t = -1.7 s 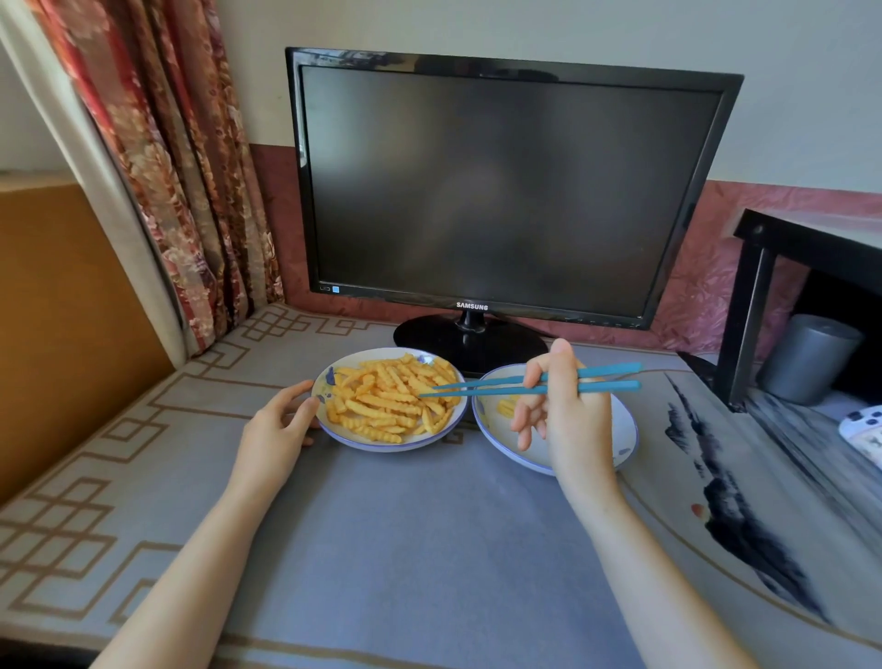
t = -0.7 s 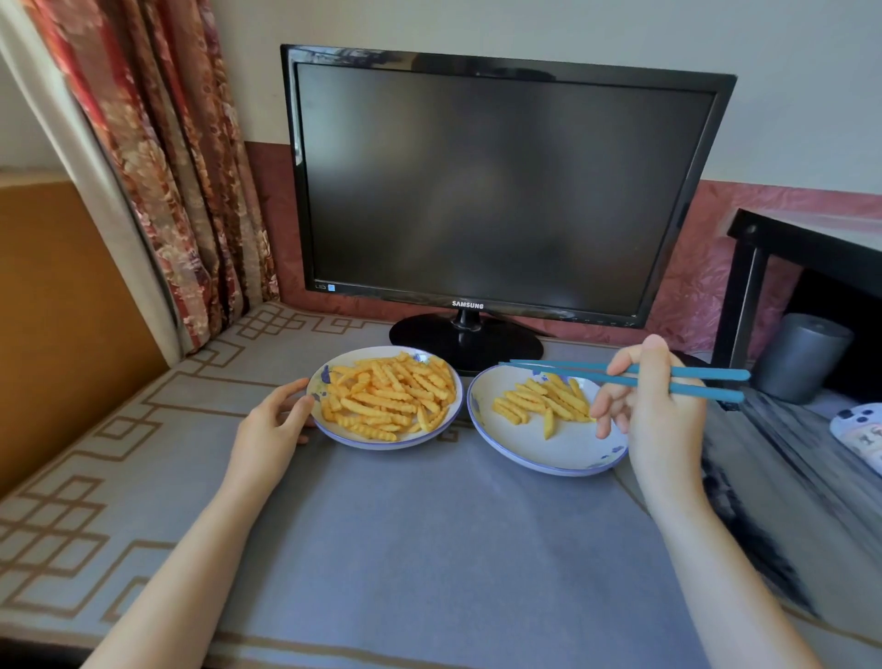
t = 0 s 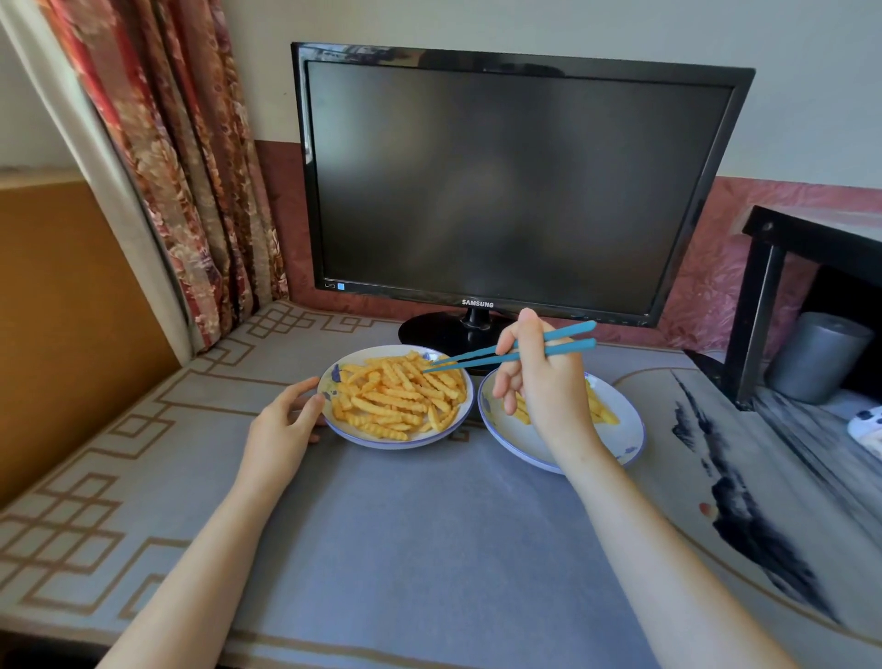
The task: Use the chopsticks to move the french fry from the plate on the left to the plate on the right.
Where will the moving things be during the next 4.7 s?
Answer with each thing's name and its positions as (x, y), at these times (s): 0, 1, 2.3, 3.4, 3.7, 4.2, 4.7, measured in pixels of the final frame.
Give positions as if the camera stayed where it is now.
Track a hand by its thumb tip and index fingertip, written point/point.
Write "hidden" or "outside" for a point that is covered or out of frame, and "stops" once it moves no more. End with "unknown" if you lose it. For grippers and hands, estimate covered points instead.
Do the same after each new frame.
blue chopsticks: (510, 352) (660, 380) (531, 357) (654, 390) (590, 371) (550, 383) (576, 383)
crinkle-cut fry: (416, 368) (537, 383) hidden hidden hidden hidden hidden
crinkle-cut fry: hidden hidden (440, 374) (518, 394) hidden hidden hidden
right hand: (528, 311)/(504, 355) (690, 344)/(656, 381) (550, 316)/(520, 361) (682, 349)/(649, 391) (612, 328)/(583, 371) (560, 341)/(539, 385) (596, 342)/(569, 389)

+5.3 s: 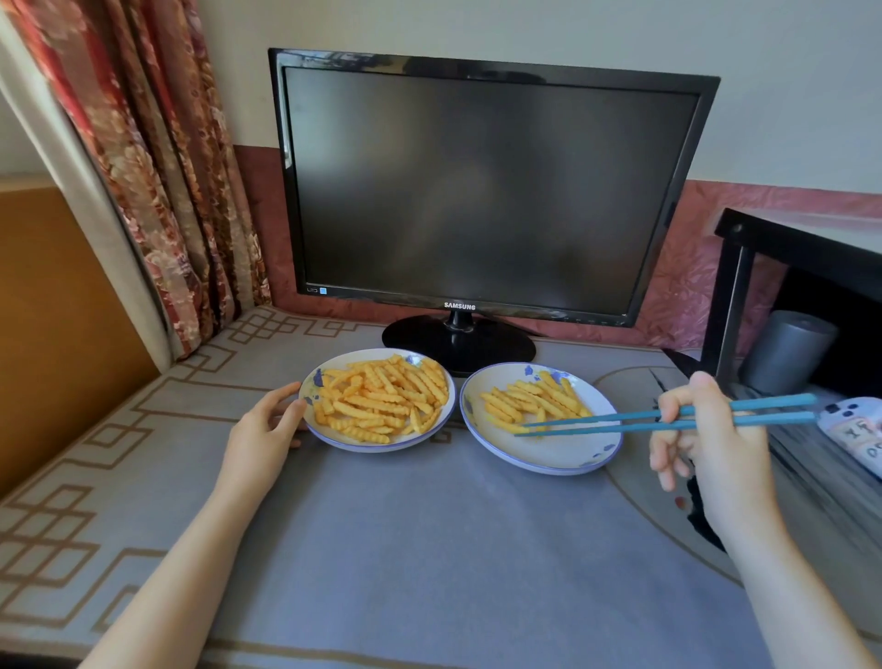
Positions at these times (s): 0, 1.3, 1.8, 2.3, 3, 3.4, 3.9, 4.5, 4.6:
blue chopsticks: (667, 421) (528, 380) (547, 387) (684, 397) (737, 435) (622, 414) (524, 397) (590, 391) (636, 391)
long crinkle-cut fry: hidden (395, 386) (409, 391) (512, 375) (578, 413) (576, 420) stops
crinkle-cut fry: hidden hidden hidden hidden hidden hidden (410, 427) (440, 387) (490, 384)
right hand: (699, 377)/(671, 421) (554, 337)/(529, 382) (579, 345)/(553, 389) (715, 362)/(683, 399) (770, 397)/(725, 435) (650, 375)/(615, 417) (540, 348)/(515, 395) (625, 346)/(591, 394) (673, 347)/(633, 392)

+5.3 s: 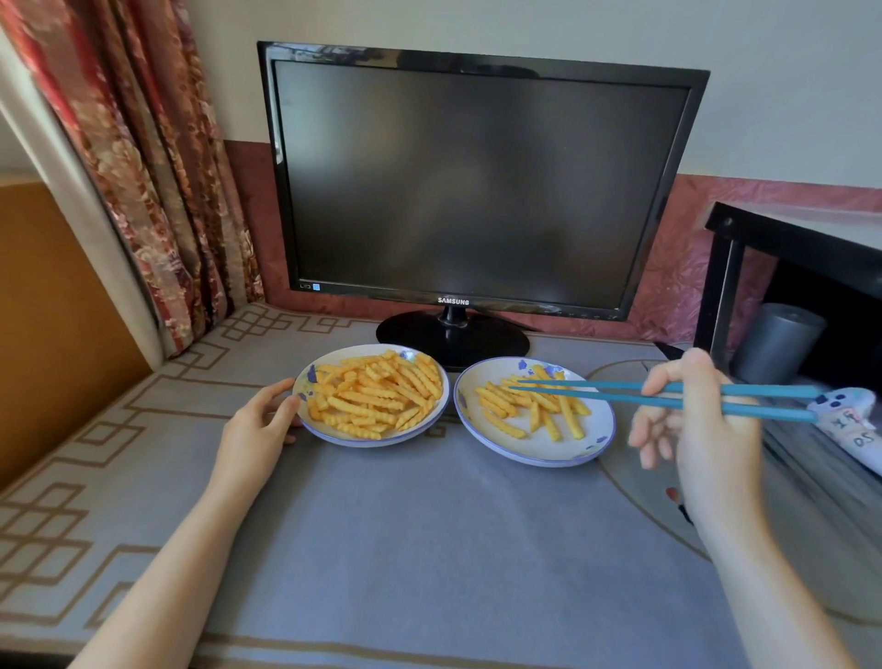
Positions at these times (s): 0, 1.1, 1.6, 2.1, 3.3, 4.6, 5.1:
blue chopsticks: (661, 395) (560, 376) (659, 402) (656, 397) (638, 373) (462, 390) (452, 391)
crinkle-cut fry: hidden (424, 377) (532, 412) (524, 426) stops
right hand: (690, 356)/(653, 394) (591, 336)/(557, 378) (685, 361)/(650, 406) (681, 358)/(641, 399) (671, 333)/(633, 374) (481, 349)/(461, 393) (469, 346)/(447, 395)

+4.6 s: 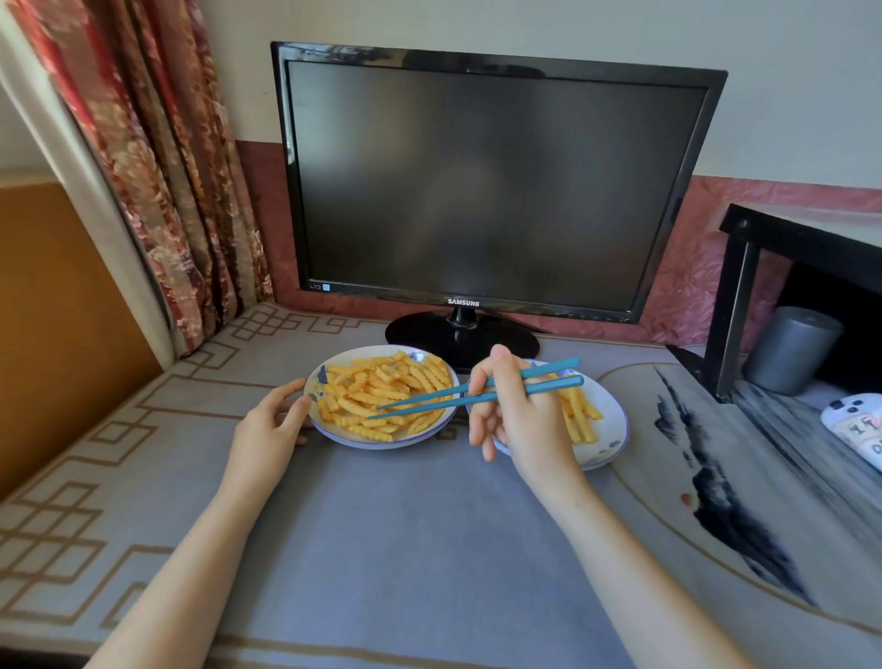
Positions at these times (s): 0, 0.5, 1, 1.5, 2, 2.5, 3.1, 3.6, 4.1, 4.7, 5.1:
blue chopsticks: (475, 393) (466, 394) (656, 377) (692, 408) (587, 378) (503, 385) (496, 391) (508, 393) (631, 367) (629, 371) (550, 382)
crinkle-cut fry: (357, 407) (357, 407) (499, 355) (553, 379) hidden hidden hidden hidden hidden hidden hidden
crinkle-cut fry: hidden hidden hidden hidden hidden (388, 393) (383, 392) (393, 396) (494, 343) (537, 370) hidden
right hand: (496, 352)/(475, 396) (484, 348)/(462, 398) (689, 337)/(651, 377) (720, 371)/(680, 407) (610, 335)/(579, 379) (526, 346)/(502, 388) (518, 351)/(492, 393) (525, 351)/(502, 400) (654, 339)/(618, 369) (651, 335)/(614, 371) (570, 343)/(542, 385)

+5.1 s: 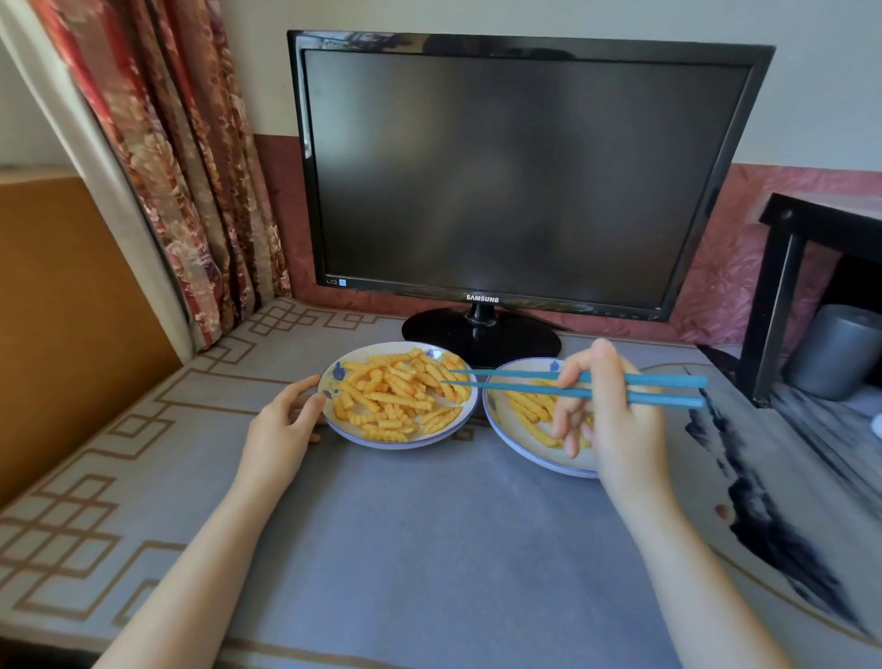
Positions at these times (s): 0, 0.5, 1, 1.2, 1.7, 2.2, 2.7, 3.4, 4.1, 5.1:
blue chopsticks: (575, 383) (512, 413) (577, 389) (637, 371) (678, 371) (579, 384) (551, 391) (609, 371) (653, 371) (526, 404)
long straight crinkle-cut fry: (400, 401) (396, 400) (421, 375) (482, 346) (547, 374) hidden hidden hidden hidden hidden
short crinkle-cut fry: hidden hidden hidden hidden hidden (434, 413) (429, 413) (462, 367) (530, 371) hidden
right hand: (597, 343)/(566, 387) (526, 375)/(500, 417) (606, 345)/(572, 398) (672, 333)/(629, 375) (707, 331)/(664, 369) (603, 337)/(571, 384) (569, 346)/(544, 390) (648, 329)/(608, 375) (681, 333)/(643, 369) (544, 361)/(520, 409)

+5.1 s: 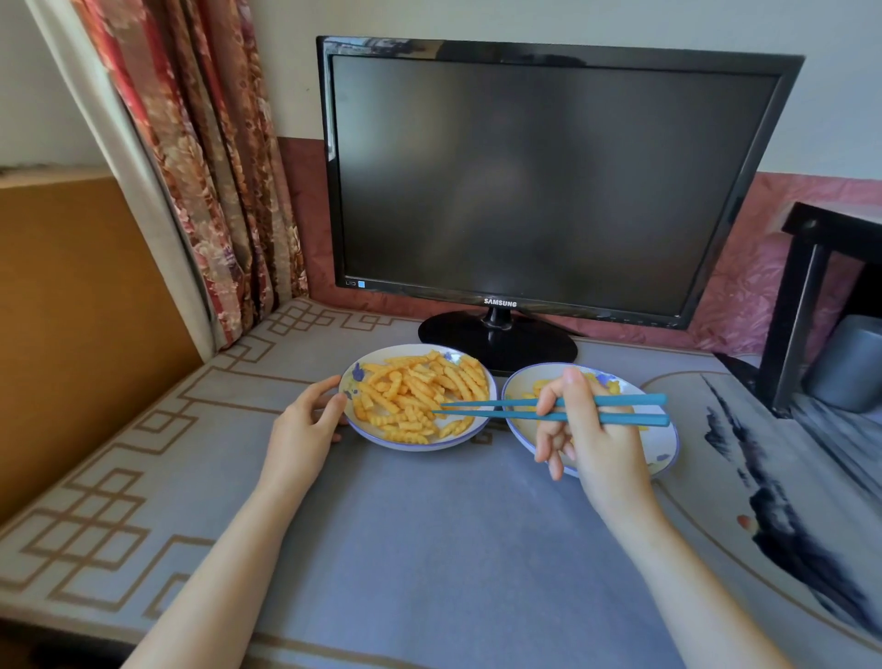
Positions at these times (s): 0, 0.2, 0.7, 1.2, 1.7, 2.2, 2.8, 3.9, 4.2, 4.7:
blue chopsticks: (551, 410) (558, 409) (538, 417) (627, 383) (670, 381) (629, 386) (549, 414) (682, 377) (695, 376) (677, 380)
crinkle-cut fry: hidden hidden (411, 418) (475, 369) (555, 380) hidden hidden hidden hidden hidden
short crinkle-cut fry: hidden hidden hidden hidden hidden hidden (414, 429) (541, 367) (537, 365) (527, 402)
right hand: (570, 367)/(545, 414) (574, 365)/(550, 413) (566, 375)/(534, 420) (663, 344)/(624, 388) (696, 341)/(659, 381) (656, 343)/(620, 386) (568, 368)/(546, 417) (709, 339)/(668, 380) (728, 338)/(690, 375) (703, 334)/(666, 375)

